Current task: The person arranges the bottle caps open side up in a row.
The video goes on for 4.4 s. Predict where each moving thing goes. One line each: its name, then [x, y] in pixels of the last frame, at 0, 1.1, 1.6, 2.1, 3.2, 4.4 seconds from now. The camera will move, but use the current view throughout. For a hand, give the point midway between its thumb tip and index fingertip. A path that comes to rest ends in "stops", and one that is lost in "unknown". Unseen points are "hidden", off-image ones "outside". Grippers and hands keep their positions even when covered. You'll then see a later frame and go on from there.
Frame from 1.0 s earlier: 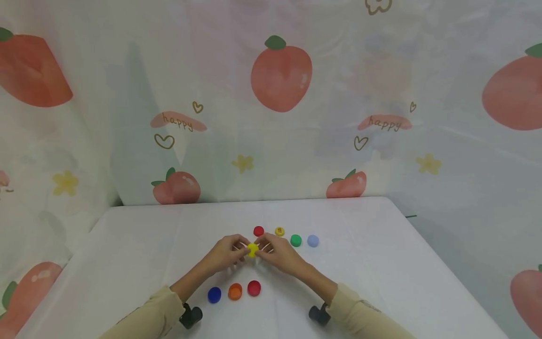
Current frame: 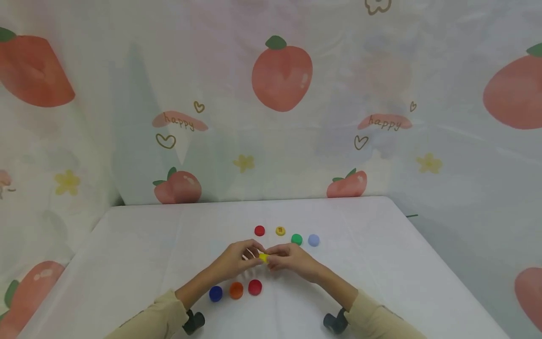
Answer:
yellow bottle cap: [263, 257] [273, 271] [275, 277] [273, 283] stops
left hand: [273, 256] [281, 271] [284, 277] [281, 282] [278, 265] [258, 231]
right hand: [276, 255] [283, 271] [285, 278] [283, 283] [286, 271] [276, 230]

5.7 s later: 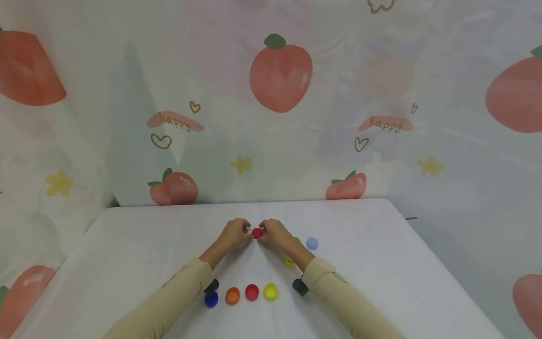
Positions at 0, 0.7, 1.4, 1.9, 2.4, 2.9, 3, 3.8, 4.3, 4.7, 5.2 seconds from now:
red bottle cap: [257, 233] [256, 232] [257, 235] [261, 240] [264, 244] [267, 248] [267, 248] [282, 260] [287, 273] [290, 280] [292, 287]
left hand: [261, 232] [262, 233] [264, 236] [267, 237] [273, 243] [277, 249] [278, 249] [289, 259] [296, 271] [298, 279] [300, 285]
right hand: [269, 234] [268, 234] [268, 237] [271, 242] [275, 245] [281, 250] [282, 250] [292, 262] [298, 275] [300, 282] [302, 289]

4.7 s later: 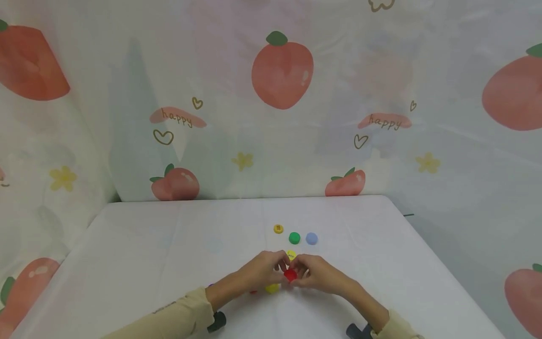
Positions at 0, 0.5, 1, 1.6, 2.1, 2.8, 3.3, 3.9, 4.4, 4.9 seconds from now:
left hand: [298, 273] [300, 279] [299, 279] [295, 266] [293, 257] [292, 255] [294, 253] [295, 253] [300, 254] [303, 254]
right hand: [299, 276] [302, 283] [300, 282] [303, 267] [303, 257] [302, 255] [300, 256] [300, 254] [303, 255] [306, 257]

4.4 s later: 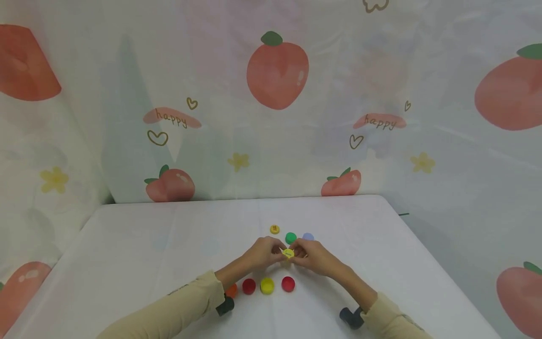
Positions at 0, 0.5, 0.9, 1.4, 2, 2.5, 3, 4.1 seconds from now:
yellow bottle cap with dark print: [288, 253] [292, 255] [294, 256] [297, 259] [303, 262] [305, 273] [305, 281] [305, 283]
left hand: [297, 254] [299, 254] [303, 256] [309, 261] [312, 262] [312, 269] [311, 276] [301, 265]
right hand: [299, 256] [302, 257] [305, 257] [309, 260] [312, 263] [314, 273] [314, 280] [311, 264]

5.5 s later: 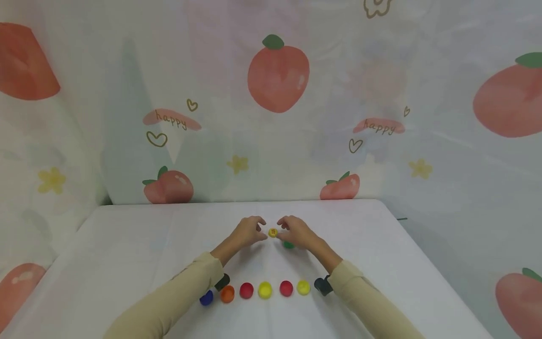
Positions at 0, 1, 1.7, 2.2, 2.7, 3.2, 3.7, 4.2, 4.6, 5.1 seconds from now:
small golden-yellow bottle cap: [273, 233] [273, 233] [275, 232] [280, 239] [285, 247] [292, 257] [298, 261] [304, 268] [307, 270] [312, 274]
left hand: [276, 230] [279, 233] [279, 232] [286, 239] [293, 247] [301, 257] [306, 261] [311, 269] [315, 271] [318, 271]
right hand: [287, 230] [284, 233] [286, 233] [291, 240] [297, 250] [304, 258] [310, 261] [312, 266] [317, 270] [321, 274]

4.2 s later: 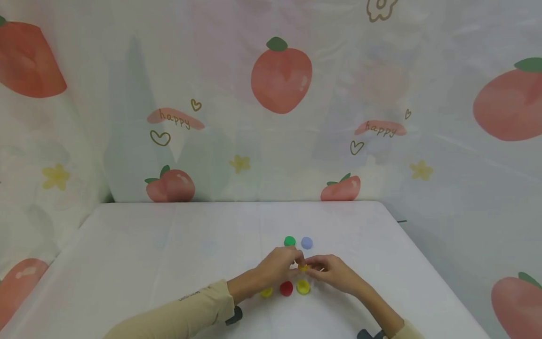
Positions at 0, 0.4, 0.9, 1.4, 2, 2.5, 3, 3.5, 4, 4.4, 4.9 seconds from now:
small golden-yellow bottle cap: [304, 267] [307, 270] [312, 274] [316, 282] [317, 286] stops
left hand: [312, 269] [316, 271] [318, 271] [322, 278] [322, 279] [314, 269] [301, 251] [293, 244] [294, 239] stops
right hand: [313, 266] [317, 270] [322, 274] [325, 283] [325, 285] [323, 275] [318, 253] [309, 242] [303, 240] stops

